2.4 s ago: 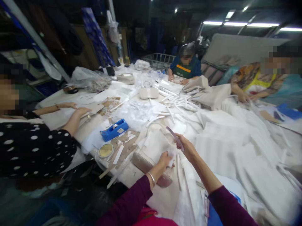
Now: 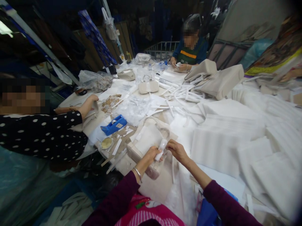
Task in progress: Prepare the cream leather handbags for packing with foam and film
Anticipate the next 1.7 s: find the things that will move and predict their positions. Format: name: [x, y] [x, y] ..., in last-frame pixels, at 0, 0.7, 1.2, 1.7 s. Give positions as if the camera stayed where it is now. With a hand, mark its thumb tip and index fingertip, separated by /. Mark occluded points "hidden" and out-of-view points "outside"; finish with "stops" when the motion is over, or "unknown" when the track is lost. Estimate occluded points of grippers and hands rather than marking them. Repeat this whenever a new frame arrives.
narrow clear film strip: [165, 144] [158, 145] [156, 145] [158, 148]
right hand: [168, 148]/[166, 150] [162, 146]/[160, 146] [159, 147]/[156, 145] [157, 146]/[158, 147]

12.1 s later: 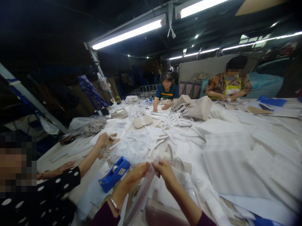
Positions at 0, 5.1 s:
white foam handle wrap: [144, 188] [166, 163]
left hand: [152, 166]/[156, 171] [166, 162]/[170, 165]
right hand: [153, 163]/[154, 169] [165, 177]/[163, 175]

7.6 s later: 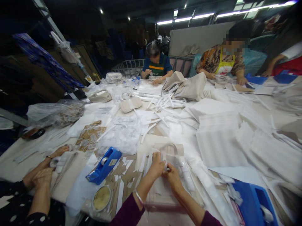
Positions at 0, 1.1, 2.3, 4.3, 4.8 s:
cream leather handbag: [168, 185] [166, 190] [167, 196] hidden [176, 195]
white foam handle wrap: [164, 163] [160, 172] [157, 176] hidden [157, 174]
narrow clear film strip: hidden hidden [153, 163] [135, 171] [172, 177]
left hand: [162, 162]/[160, 154] [163, 167]/[161, 167] [160, 179]/[160, 177] unknown
right hand: [163, 172]/[163, 169] [164, 175]/[163, 164] [159, 167]/[161, 168] [142, 174]/[143, 176] [177, 179]/[181, 183]

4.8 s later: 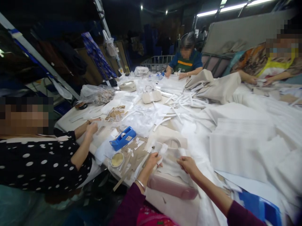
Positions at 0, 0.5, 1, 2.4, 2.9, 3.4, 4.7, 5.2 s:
white foam handle wrap: [162, 153] [159, 152] [160, 152] [159, 157] [158, 159] [157, 157] [166, 152] [167, 153]
narrow clear film strip: [174, 159] [163, 157] hidden [158, 152] [158, 155] [157, 156] hidden hidden
right hand: [178, 162]/[181, 165] [166, 159]/[168, 161] unknown

